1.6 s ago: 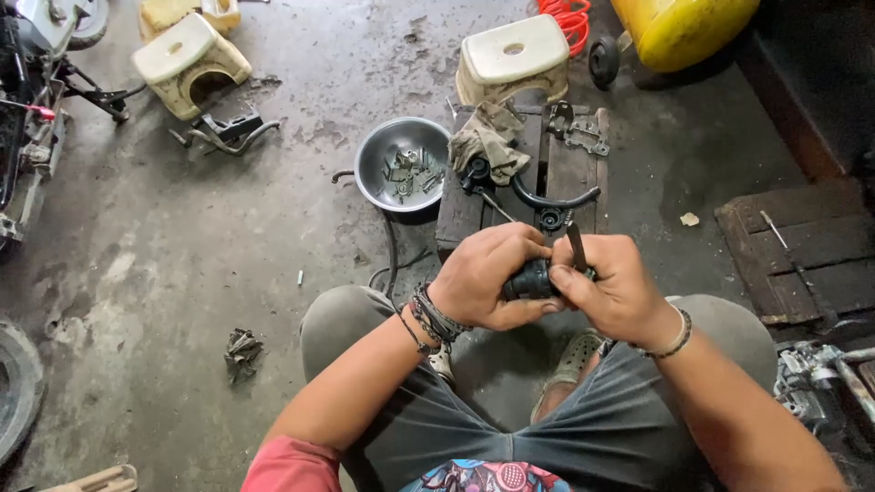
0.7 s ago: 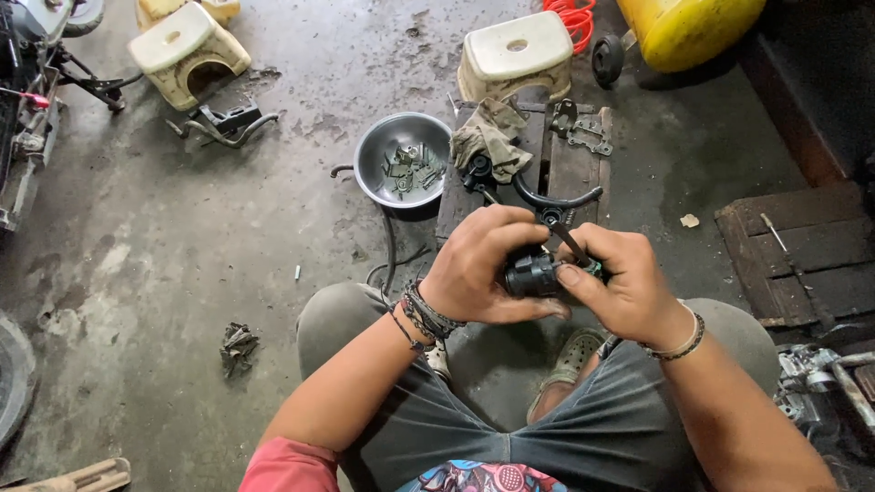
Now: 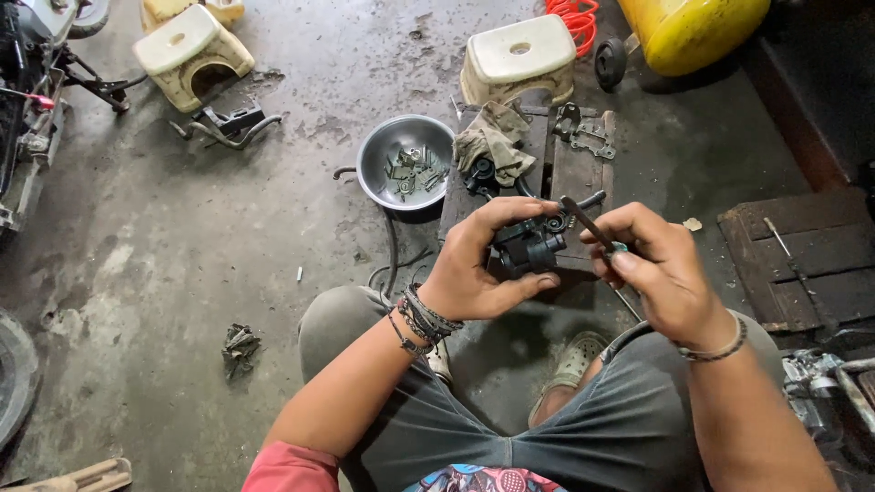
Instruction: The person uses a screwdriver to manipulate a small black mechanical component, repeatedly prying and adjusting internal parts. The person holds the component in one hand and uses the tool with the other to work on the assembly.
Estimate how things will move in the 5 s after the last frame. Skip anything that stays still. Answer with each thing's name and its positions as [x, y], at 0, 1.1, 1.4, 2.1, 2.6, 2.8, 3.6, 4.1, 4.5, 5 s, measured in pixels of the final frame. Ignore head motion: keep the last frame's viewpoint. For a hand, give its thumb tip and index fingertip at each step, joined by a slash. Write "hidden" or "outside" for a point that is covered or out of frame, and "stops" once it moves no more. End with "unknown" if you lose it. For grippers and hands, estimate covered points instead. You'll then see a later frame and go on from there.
small black mechanical component: [525, 250] [494, 224] [492, 224] [490, 200] [477, 185] [475, 190] [474, 191] [467, 183] [466, 181] [461, 178]
green-handled screwdriver: [610, 247] [604, 246] [601, 245] [616, 232] [578, 236] [573, 243] [566, 233] [565, 234] [553, 231] [562, 226]
left hand: [556, 283]/[541, 207] [529, 243]/[506, 182] [524, 245]/[506, 190] [522, 221]/[490, 161] [485, 194]/[485, 151] [486, 198]/[492, 173] [490, 195]/[497, 182] [479, 187]/[487, 175] [477, 188]/[486, 168] [470, 181]/[481, 159]
right hand: [614, 254]/[587, 240] [607, 248]/[580, 237] [606, 251]/[579, 236] [627, 236]/[597, 214] [578, 242]/[555, 215] [575, 255]/[551, 222] [577, 249]/[555, 217] [576, 257]/[555, 221] [564, 248]/[542, 213] [572, 238]/[546, 207]

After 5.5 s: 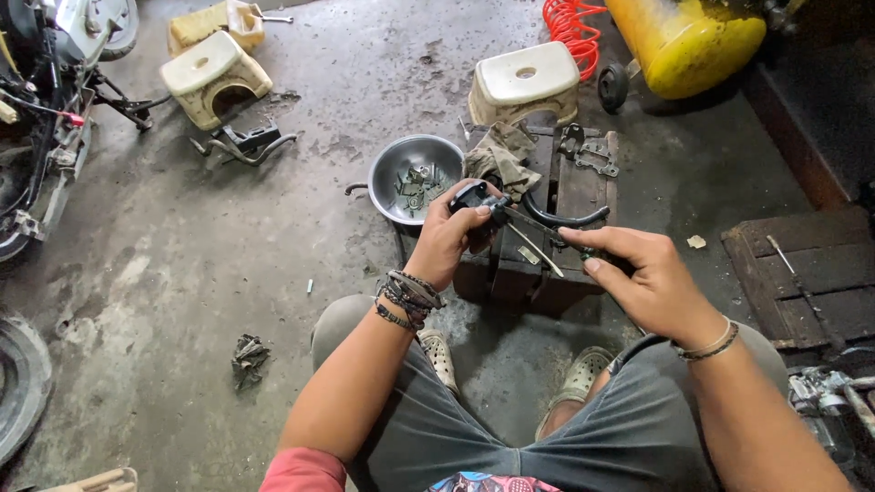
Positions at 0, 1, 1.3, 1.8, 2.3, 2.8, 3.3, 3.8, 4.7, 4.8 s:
small black mechanical component: [477, 202] [487, 197] [494, 205] [504, 215] [500, 217] [499, 211] [543, 259] [549, 246] [518, 243] [499, 238]
green-handled screwdriver: [574, 245] [584, 235] [581, 240] [578, 249] [571, 237] [584, 237] [600, 241] [584, 243] [537, 247] [563, 249]
left hand: [487, 210]/[499, 193] [506, 207]/[494, 171] [514, 214]/[501, 184] [520, 224]/[510, 198] [517, 225]/[511, 203] [519, 227]/[501, 185] [564, 275]/[557, 221] [542, 249]/[547, 211] [514, 212]/[532, 231] [485, 203]/[507, 218]
right hand: [589, 255]/[563, 233] [599, 257]/[576, 228] [596, 261]/[570, 230] [598, 275]/[571, 238] [597, 264]/[563, 233] [595, 253]/[574, 221] [560, 253]/[568, 239] [567, 247]/[575, 240] [526, 253]/[546, 264] [543, 251]/[555, 260]

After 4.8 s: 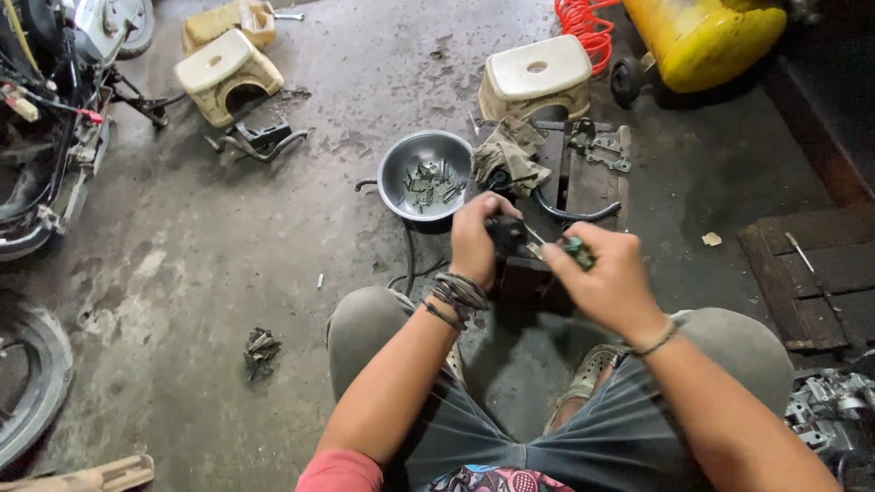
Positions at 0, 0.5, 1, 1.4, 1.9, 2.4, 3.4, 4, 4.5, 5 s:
small black mechanical component: [506, 235] [463, 220] [459, 210] [463, 211] [470, 219] [472, 217] [500, 240] [467, 224] [469, 232] [475, 232]
green-handled screwdriver: [570, 246] [544, 258] [522, 264] [525, 265] [528, 269] [533, 266] [564, 248] [550, 243] [546, 252] [569, 255]
left hand: [492, 199]/[514, 214] [441, 189]/[465, 198] [431, 191]/[450, 192] [437, 193]/[453, 194] [446, 202]/[464, 208] [448, 198]/[464, 205] [482, 202]/[505, 220] [445, 189]/[465, 202] [456, 202]/[472, 215] [457, 201]/[476, 213]
right hand: [550, 248]/[563, 257] [554, 277]/[534, 248] [533, 282]/[509, 251] [535, 281]/[511, 252] [550, 295]/[525, 274] [550, 290]/[524, 261] [559, 257]/[542, 242] [563, 257]/[547, 231] [566, 271]/[542, 235] [571, 266]/[561, 253]

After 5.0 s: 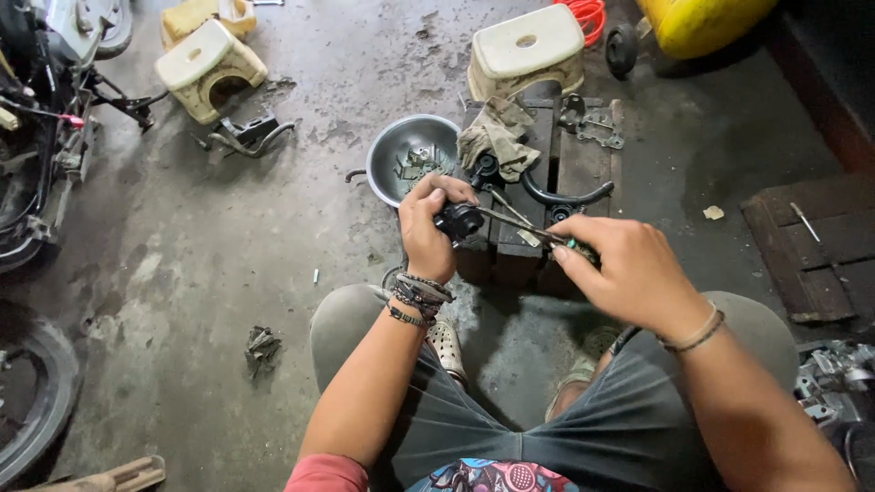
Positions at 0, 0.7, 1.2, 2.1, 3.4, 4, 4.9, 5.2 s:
small black mechanical component: [459, 221] [496, 228] [502, 223] [424, 200] [443, 214] [443, 210] [436, 216] [441, 218]
green-handled screwdriver: [559, 241] [522, 244] [518, 245] [521, 246] [539, 255] [525, 258] [546, 262] [543, 264]
left hand: [438, 189]/[461, 201] [475, 204]/[499, 218] [492, 194]/[510, 209] [401, 175]/[421, 181] [421, 183]/[443, 194] [412, 188]/[434, 196] [421, 182]/[437, 193] [424, 183]/[442, 195]
right hand: [562, 251]/[551, 238] [506, 245]/[520, 256] [505, 241]/[536, 253] [529, 259]/[507, 229] [548, 268]/[518, 243] [533, 273]/[505, 241] [559, 273]/[517, 241] [556, 279]/[514, 244]

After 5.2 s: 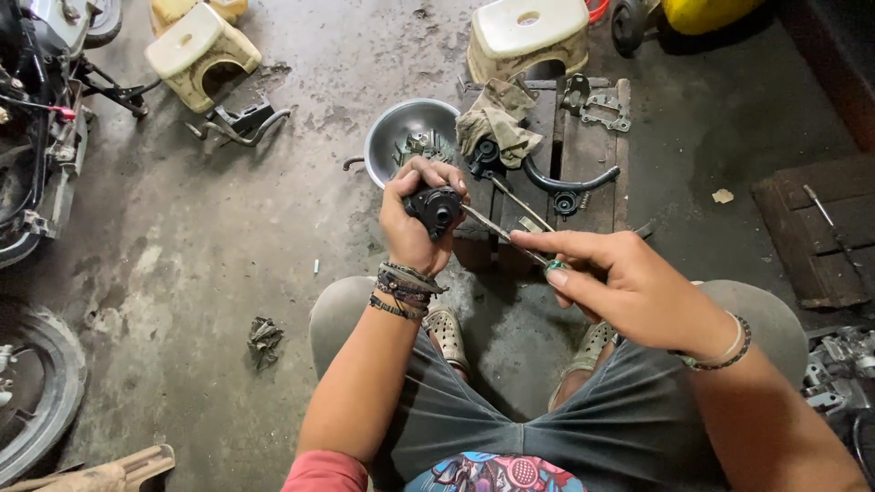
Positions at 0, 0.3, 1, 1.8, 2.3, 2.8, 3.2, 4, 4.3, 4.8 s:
small black mechanical component: [435, 210] [443, 212] [434, 224] [430, 223] [442, 227] [445, 216] [455, 226] [464, 220] [484, 225] [484, 211]
green-handled screwdriver: [541, 258] [539, 260] [557, 276] [544, 255] [543, 251] [539, 246] [543, 248] [549, 234] [515, 227] [515, 224]
left hand: [415, 175]/[435, 187] [418, 189]/[441, 194] [422, 187]/[440, 204] [420, 186]/[439, 202] [433, 193]/[452, 211] [426, 191]/[445, 198] [442, 197]/[460, 210] [446, 182]/[468, 199] [460, 196]/[485, 206] [468, 179]/[489, 195]
right hand: [554, 274]/[511, 237] [553, 280]/[516, 238] [570, 292]/[522, 256] [562, 275]/[524, 240] [557, 272]/[523, 242] [566, 276]/[522, 232] [553, 267]/[523, 238] [509, 238]/[531, 246] [497, 226]/[508, 242] [497, 220]/[513, 230]

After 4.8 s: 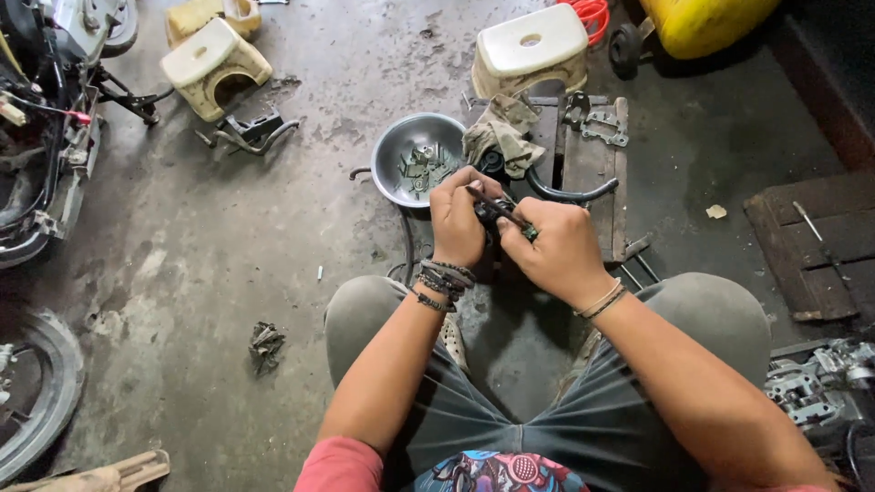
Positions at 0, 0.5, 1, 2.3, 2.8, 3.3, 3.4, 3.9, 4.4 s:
small black mechanical component: [492, 213] [471, 190] [517, 201] [547, 182] [540, 191] [541, 191] [538, 190] [540, 202] [537, 217]
green-handled screwdriver: [521, 225] [552, 207] [545, 201] [601, 193] [588, 200] [580, 211] [574, 207] [594, 214] [589, 221]
left hand: [477, 182]/[497, 197] [441, 159]/[474, 166] [491, 179]/[503, 180] [516, 200]/[510, 198] [505, 200]/[504, 200] [516, 198]/[514, 175] [516, 199]/[514, 178] [508, 194]/[510, 186] [510, 215]/[509, 208]
right hand: [504, 221]/[519, 231] [549, 219]/[534, 208] [503, 228]/[527, 177] [554, 205]/[567, 179] [534, 213]/[559, 174] [538, 210]/[565, 179] [546, 205]/[560, 187] [570, 208]/[583, 200] [563, 210]/[571, 212]

